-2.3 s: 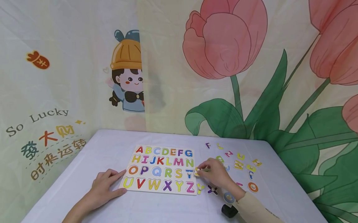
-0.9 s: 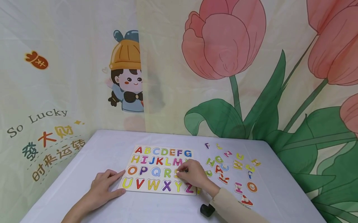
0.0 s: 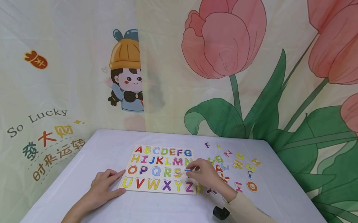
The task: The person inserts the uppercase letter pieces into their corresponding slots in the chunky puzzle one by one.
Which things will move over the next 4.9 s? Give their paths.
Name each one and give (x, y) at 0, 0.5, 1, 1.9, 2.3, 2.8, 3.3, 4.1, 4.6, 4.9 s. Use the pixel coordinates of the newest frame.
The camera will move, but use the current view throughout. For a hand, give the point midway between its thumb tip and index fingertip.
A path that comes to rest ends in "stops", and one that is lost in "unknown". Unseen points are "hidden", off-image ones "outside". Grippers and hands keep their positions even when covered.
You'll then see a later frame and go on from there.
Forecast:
yellow letter Y piece: (199, 188) (199, 188) (199, 187) (192, 185) (181, 184) (177, 185) stops
right hand: (185, 172) (196, 185) (197, 190) (193, 187) (182, 185) (177, 186) (176, 187) (183, 181) (203, 174) (208, 173)

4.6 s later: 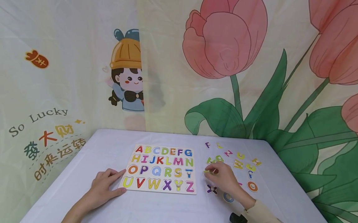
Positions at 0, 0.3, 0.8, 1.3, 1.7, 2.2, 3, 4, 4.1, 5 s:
green letter R piece: (206, 172) (207, 173) (207, 172) (206, 173) (200, 173) (187, 171) (168, 172) stops
right hand: (203, 174) (208, 173) (208, 173) (207, 173) (200, 173) (186, 171) (167, 171) (165, 171) (165, 170) (204, 157)

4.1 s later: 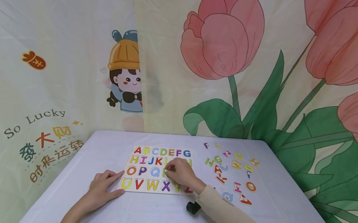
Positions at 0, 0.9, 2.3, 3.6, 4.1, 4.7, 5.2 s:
green letter N piece: (209, 162) (209, 162) (207, 161) (187, 163) stops
right hand: (164, 171) (203, 157) (207, 162) (186, 163) (186, 163) (188, 161) (208, 154)

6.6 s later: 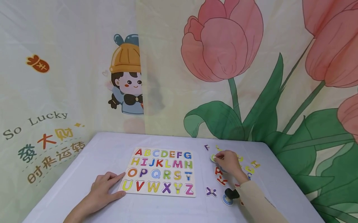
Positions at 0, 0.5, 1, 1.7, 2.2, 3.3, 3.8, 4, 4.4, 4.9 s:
green letter D piece: (214, 159) (204, 165) (202, 166) (202, 166) (200, 165) (172, 154) (163, 153) stops
right hand: (214, 159) (203, 165) (202, 165) (202, 167) (200, 165) (172, 154) (162, 153) (162, 153) (162, 153) (178, 147)

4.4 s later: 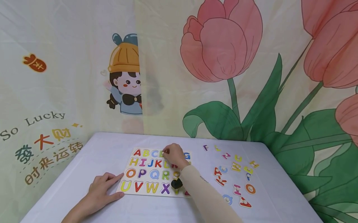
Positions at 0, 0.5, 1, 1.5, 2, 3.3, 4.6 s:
purple letter F piece: (205, 148) (205, 148) (205, 147) (206, 147) (202, 148) (178, 154) (178, 155)
right hand: (161, 154) (177, 147) (203, 143) (205, 148) (202, 148) (176, 154) (183, 150)

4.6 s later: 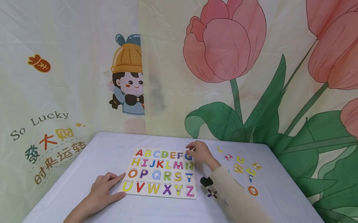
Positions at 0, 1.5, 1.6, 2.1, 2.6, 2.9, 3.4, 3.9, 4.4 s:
pink letter Z piece: (228, 157) (228, 157) (228, 157) (217, 156) (204, 171) (193, 183) (189, 190) stops
right hand: (185, 151) (228, 158) (228, 158) (217, 157) (202, 172) (193, 184) (188, 192) (188, 192) (207, 177)

